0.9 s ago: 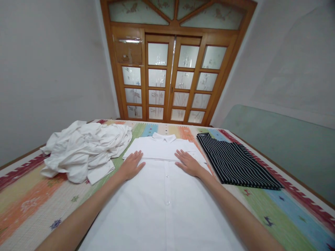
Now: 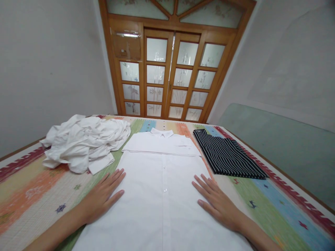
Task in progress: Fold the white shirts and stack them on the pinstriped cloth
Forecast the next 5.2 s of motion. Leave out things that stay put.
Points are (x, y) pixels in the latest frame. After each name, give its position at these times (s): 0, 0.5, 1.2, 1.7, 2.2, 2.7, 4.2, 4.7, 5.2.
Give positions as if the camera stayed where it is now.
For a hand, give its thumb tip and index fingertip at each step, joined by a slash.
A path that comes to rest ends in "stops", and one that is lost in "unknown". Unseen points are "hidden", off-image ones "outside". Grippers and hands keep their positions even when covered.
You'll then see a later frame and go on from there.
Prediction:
white button-up shirt: (164, 179) (164, 179) (164, 177) (164, 178) (163, 176) (163, 175) (163, 187) stops
left hand: (121, 194)/(127, 174) (117, 174)/(118, 167) (124, 162)/(120, 150) (122, 171)/(123, 166) (120, 168)/(120, 166) (119, 165)/(117, 167) (113, 180)/(111, 170) (113, 182)/(117, 168) (114, 182)/(117, 175)
right hand: (200, 203)/(192, 184) (207, 181)/(202, 173) (204, 173)/(203, 171) (207, 176)/(203, 170) (208, 172)/(205, 168) (209, 170)/(209, 173) (213, 190)/(213, 183) (214, 193)/(212, 182) (213, 191)/(210, 183)

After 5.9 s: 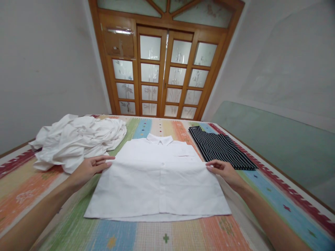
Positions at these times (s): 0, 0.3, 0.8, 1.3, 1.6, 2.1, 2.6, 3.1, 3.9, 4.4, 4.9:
white button-up shirt: (161, 174) (160, 169) (160, 162) stops
left hand: (114, 163)/(115, 159) (120, 159)/(118, 153) (122, 153)/(119, 144) (113, 160)/(114, 154) (122, 159)/(122, 152) (122, 151)/(121, 148) (120, 146)/(118, 145) (115, 167)/(110, 161) (113, 167)/(110, 158) (111, 174)/(108, 163) (110, 166)/(111, 164)
right hand: (207, 167)/(206, 166) (201, 160)/(199, 157) (199, 158)/(196, 153) (206, 162)/(201, 155) (198, 162)/(194, 156) (197, 154)/(195, 148) (201, 154)/(198, 147) (204, 171)/(204, 162) (206, 171)/(205, 161) (207, 179)/(204, 166) (208, 172)/(202, 168)

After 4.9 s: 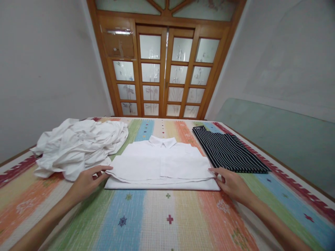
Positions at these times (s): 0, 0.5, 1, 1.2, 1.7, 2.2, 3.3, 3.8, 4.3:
left hand: (110, 173)/(112, 170) (115, 151)/(113, 154) (123, 138)/(123, 141) (122, 143)/(121, 141) (117, 167)/(115, 167) (118, 170)/(116, 167) (115, 176)/(112, 170) (114, 183)/(111, 180) (145, 160)/(144, 157)
right hand: (216, 177)/(208, 172) (211, 157)/(210, 158) unknown

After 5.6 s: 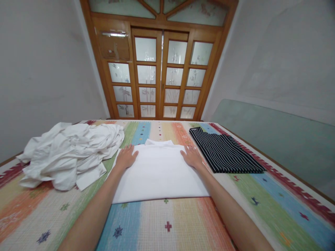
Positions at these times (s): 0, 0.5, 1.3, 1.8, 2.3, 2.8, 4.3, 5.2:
left hand: (136, 152)/(133, 147) (137, 153)/(136, 147) (136, 145)/(133, 148) (136, 143)/(131, 145) (131, 144)/(130, 145) (129, 147)/(128, 147) (134, 158)/(131, 152) (168, 184)/(170, 169)
right hand: (181, 151)/(185, 146) (181, 152)/(185, 146) (181, 151)/(185, 146) (181, 152)/(185, 146) (183, 151)/(187, 146) (184, 149)/(189, 144) (173, 149)/(173, 143) (154, 145)/(155, 141)

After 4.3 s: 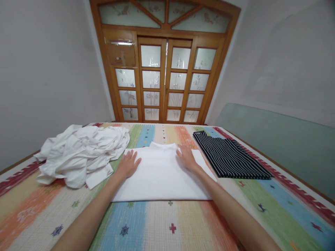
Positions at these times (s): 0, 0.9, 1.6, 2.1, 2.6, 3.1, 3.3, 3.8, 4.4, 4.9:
left hand: (139, 159)/(136, 153) (173, 185)/(174, 171) (167, 192)/(175, 179) (143, 168)/(147, 158) (140, 159)/(139, 150) (146, 159)/(141, 149) (146, 159)/(144, 155) (144, 158)/(143, 154) (141, 152)/(140, 151) (136, 152)/(134, 154)
right hand: (177, 151)/(177, 146) (158, 147)/(159, 143) (168, 147)/(169, 143) (177, 151)/(184, 144) (183, 157)/(185, 149) (182, 157)/(182, 150) (183, 158)/(181, 153) (183, 159)/(182, 153) (184, 153)/(186, 153) (196, 152)/(199, 151)

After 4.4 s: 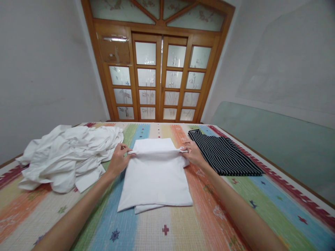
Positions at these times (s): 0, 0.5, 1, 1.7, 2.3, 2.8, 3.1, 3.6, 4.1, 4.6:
white button-up shirt: (157, 171) (156, 175) (159, 184) (157, 183) (157, 183) (157, 183) (156, 184) (165, 184) stops
left hand: (134, 153)/(133, 152) (126, 154)/(125, 155) unknown
right hand: (179, 152)/(180, 152) (189, 151)/(193, 150) (181, 149)/(183, 146) (159, 171)/(157, 160) (179, 170)/(181, 160) (155, 214)/(142, 204) (181, 194)/(165, 195) (190, 180)/(188, 167) (184, 180)/(184, 179) (184, 178)/(183, 175)

